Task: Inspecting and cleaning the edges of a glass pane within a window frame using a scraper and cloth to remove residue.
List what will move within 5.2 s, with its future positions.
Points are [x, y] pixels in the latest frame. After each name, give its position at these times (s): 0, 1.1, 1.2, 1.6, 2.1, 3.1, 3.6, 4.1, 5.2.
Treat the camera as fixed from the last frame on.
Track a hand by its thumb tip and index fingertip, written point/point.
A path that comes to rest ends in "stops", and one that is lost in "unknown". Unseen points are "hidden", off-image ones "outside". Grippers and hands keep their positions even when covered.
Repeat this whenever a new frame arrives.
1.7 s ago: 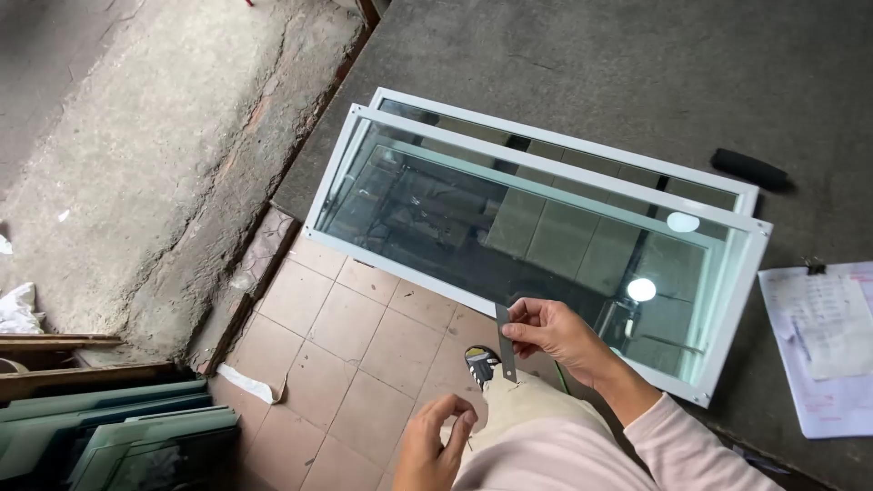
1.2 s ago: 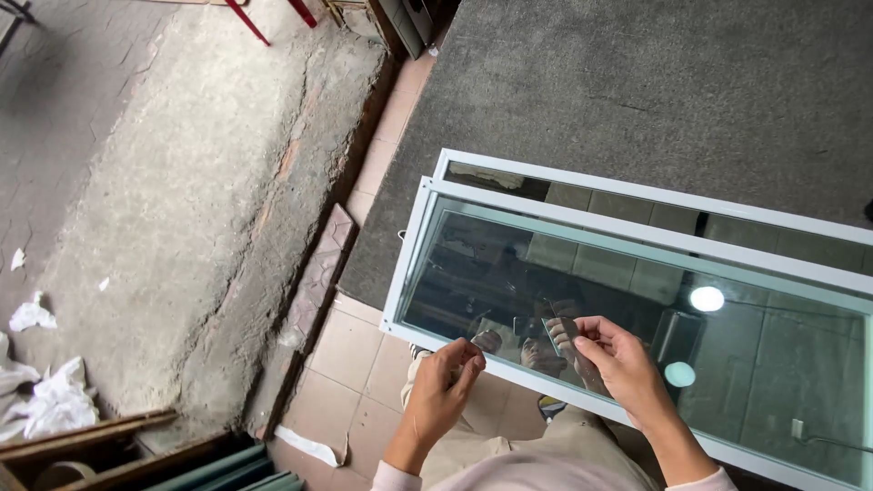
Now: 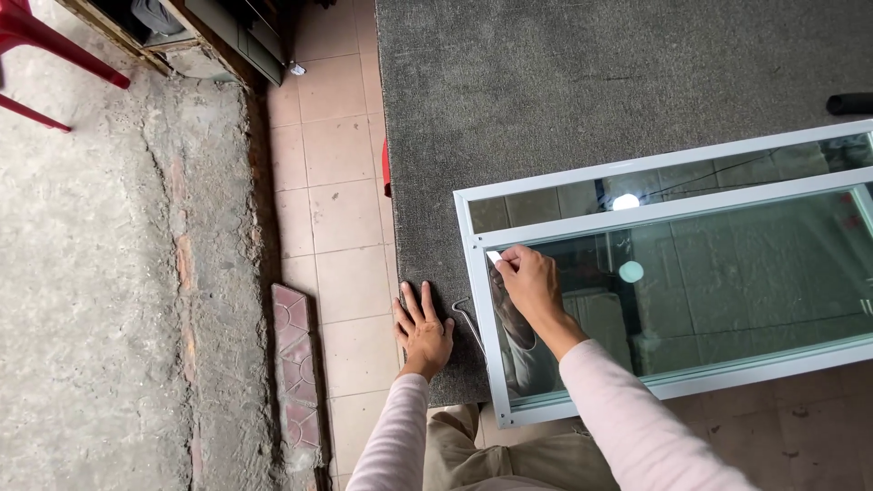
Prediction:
small flat metal scraper blade: [496, 259] [494, 253] [493, 253] [495, 253] [493, 253] [497, 292] [502, 352] [534, 367] [488, 269]
left hand: [451, 323]/[425, 284] [452, 323]/[425, 284] [452, 323]/[425, 284] [448, 296]/[436, 270] [474, 264]/[472, 254] [474, 264]/[473, 255] [473, 265]/[472, 256] [433, 280]/[417, 260] [436, 311]/[394, 279]
right hand: [500, 263]/[502, 262] [496, 256]/[501, 260] [497, 255]/[500, 259] [500, 255]/[505, 259] [494, 251]/[498, 257] [500, 296]/[502, 300] [508, 358]/[507, 358] [545, 369]/[540, 378] [489, 264]/[507, 291]

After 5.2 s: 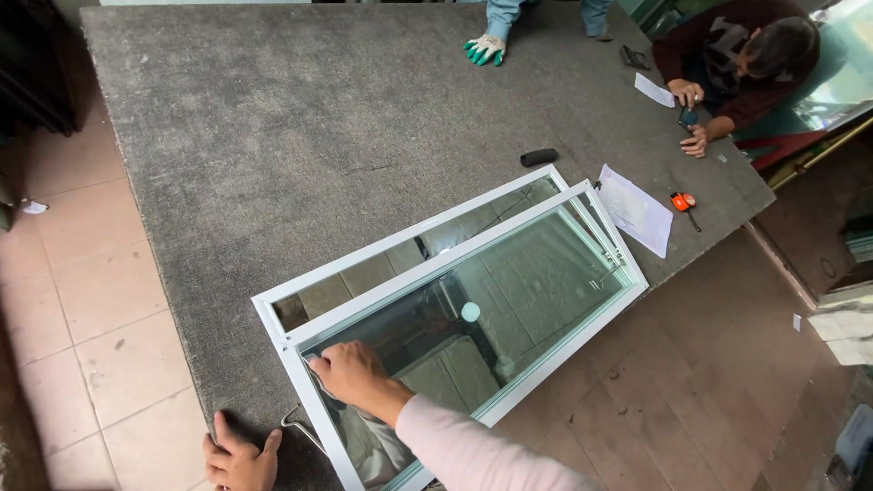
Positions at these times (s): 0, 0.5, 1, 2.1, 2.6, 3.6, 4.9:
small flat metal scraper blade: [312, 363] [319, 353] [324, 343] [314, 348] [312, 347] [362, 443] [313, 347]
left hand: [278, 432]/[212, 418] [289, 429]/[226, 413] [287, 430]/[226, 411] [288, 436]/[226, 413] [306, 381]/[294, 359] [307, 374]/[292, 355] [310, 453]/[263, 419]
right hand: [313, 358]/[338, 378] [323, 360]/[335, 371] [326, 351]/[336, 356] [316, 349]/[334, 359] [316, 346]/[330, 353] [367, 446]/[374, 454] [316, 346]/[334, 351]

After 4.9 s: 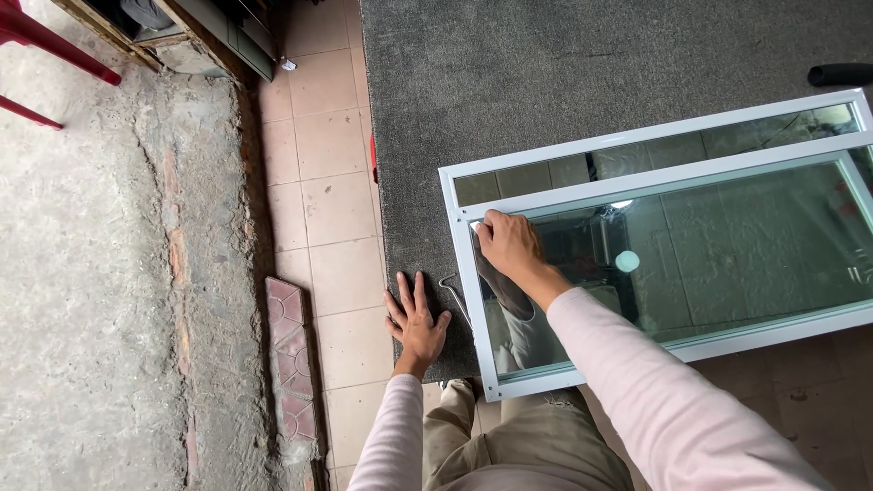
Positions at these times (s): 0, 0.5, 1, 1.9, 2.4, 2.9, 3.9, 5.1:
small flat metal scraper blade: [476, 226] [474, 235] [482, 276] [504, 372] [520, 321] [479, 233] [476, 231] [480, 255]
right hand: [479, 226]/[494, 237] [476, 236]/[485, 244] [485, 279]/[491, 288] [507, 375]/[507, 379] [529, 322]/[525, 329] [486, 233]/[492, 238] [483, 234]/[481, 230] [489, 258]/[482, 259]

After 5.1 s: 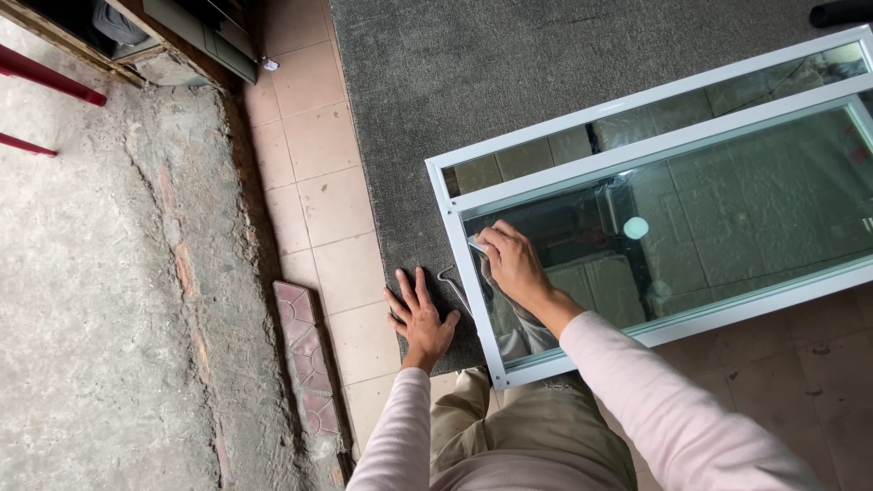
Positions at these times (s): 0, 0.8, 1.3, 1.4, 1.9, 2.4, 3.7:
small flat metal scraper blade: [477, 243] [491, 285] [502, 325] [506, 335] [522, 333] [474, 217] [471, 219]
right hand: [487, 244]/[480, 246] [497, 288]/[492, 291] [512, 328]/[506, 333] [515, 337]/[509, 344] [535, 337]/[524, 327] [481, 222]/[487, 220] [474, 217]/[483, 222]

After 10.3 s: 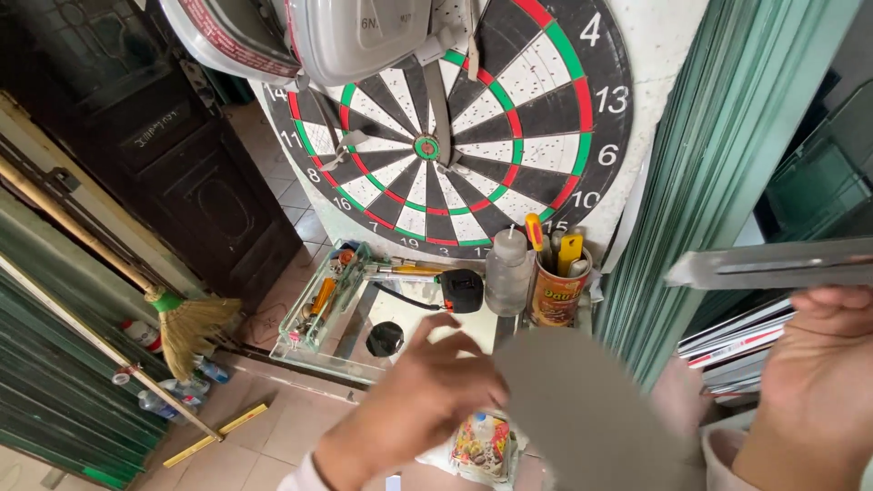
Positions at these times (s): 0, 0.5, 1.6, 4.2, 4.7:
white paper with green handwriting: [587, 416] [449, 288] [453, 280] hidden hidden
silver metal utility knife: [791, 266] [732, 284] [573, 328] hidden hidden
left hand: [483, 387]/[485, 393] [350, 322]/[338, 332] [370, 355]/[364, 337] unknown
right hand: outside/[862, 280] [797, 321]/[778, 309] [629, 313]/[636, 301] unknown

